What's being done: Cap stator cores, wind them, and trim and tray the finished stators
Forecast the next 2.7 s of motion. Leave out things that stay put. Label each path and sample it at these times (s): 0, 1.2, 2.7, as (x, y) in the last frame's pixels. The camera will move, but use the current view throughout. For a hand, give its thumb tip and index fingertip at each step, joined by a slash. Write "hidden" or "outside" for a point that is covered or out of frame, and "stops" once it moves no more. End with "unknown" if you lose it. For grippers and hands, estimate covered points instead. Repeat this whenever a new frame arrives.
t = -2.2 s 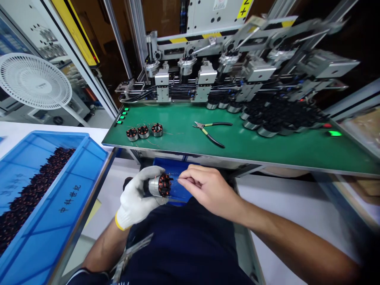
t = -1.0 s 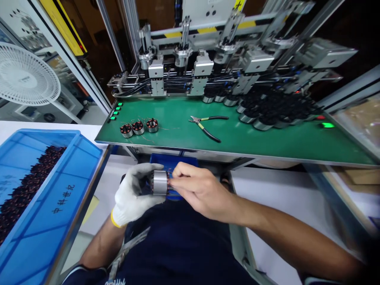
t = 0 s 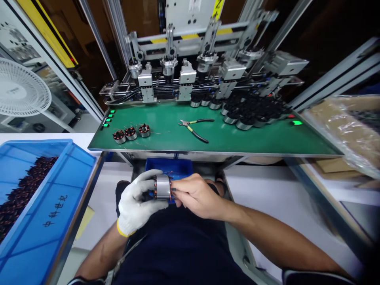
left hand: (167, 203)/(160, 186) (164, 203)/(160, 190) (164, 212)/(149, 197)
right hand: (173, 188)/(179, 204) (168, 189)/(172, 197) (165, 201)/(174, 198)

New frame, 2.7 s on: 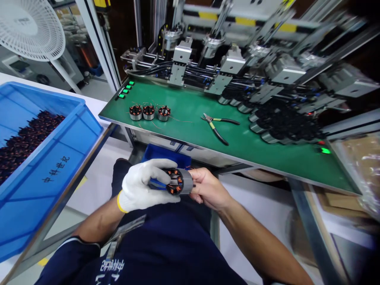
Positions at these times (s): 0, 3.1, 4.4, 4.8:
copper-wound stator: (136, 112) (136, 112) (112, 148) outside
green and black wire cutters: (215, 124) (211, 122) (149, 175) hidden
left hand: (179, 202)/(167, 184) (133, 121)/(136, 96) (125, 150)/(104, 127) outside
right hand: (180, 192)/(187, 190) (212, 129)/(219, 121) (142, 190)/(137, 174) unknown

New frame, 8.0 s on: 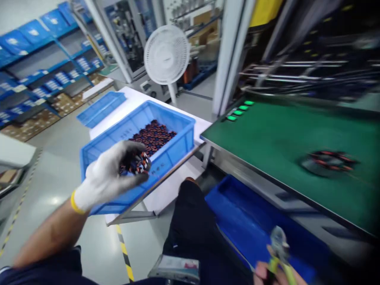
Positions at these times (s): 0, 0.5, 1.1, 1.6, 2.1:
copper-wound stator: (328, 163) (328, 163) (328, 163) (323, 187) (250, 216)
green and black wire cutters: hidden hidden (261, 258) outside outside
left hand: (143, 172)/(140, 149) (128, 181)/(127, 175) (212, 143)/(198, 127) (351, 209)/(354, 172) (281, 244)/(282, 210)

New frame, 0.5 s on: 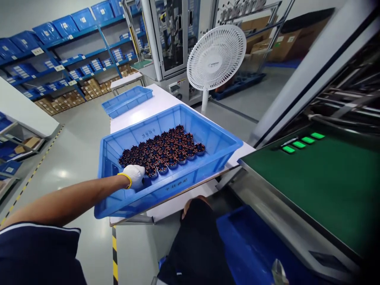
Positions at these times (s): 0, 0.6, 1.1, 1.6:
left hand: (142, 185)/(142, 177) (279, 183)/(256, 154) outside outside

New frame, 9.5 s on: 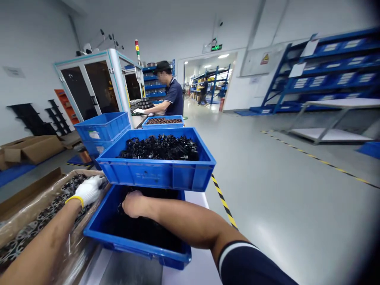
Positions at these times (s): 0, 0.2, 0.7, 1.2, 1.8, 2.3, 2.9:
steel stator core: hidden hidden (68, 188) outside outside outside outside
black plastic stator cap: hidden hidden (120, 204) outside outside outside outside
left hand: (102, 185)/(106, 181) (104, 186)/(107, 177) (77, 184)/(79, 188) unknown
right hand: (133, 213)/(131, 213) (129, 219)/(128, 221) (121, 218)/(122, 219) outside outside outside outside

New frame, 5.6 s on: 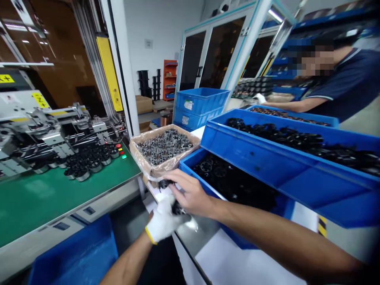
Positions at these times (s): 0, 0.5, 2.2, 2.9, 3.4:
steel stator core: (177, 207) (152, 194) (160, 185) (159, 213) (160, 202)
black plastic stator cap: (166, 184) (163, 203) (159, 179) (160, 201) (159, 191)
left hand: (182, 210)/(175, 191) (161, 205)/(157, 179) (168, 192)/(155, 177) (171, 224)/(168, 198) (166, 212)/(153, 180)
right hand: (170, 184)/(162, 179) (169, 198)/(166, 196) (172, 197)/(165, 178) (167, 214)/(161, 192) (166, 203)/(160, 187)

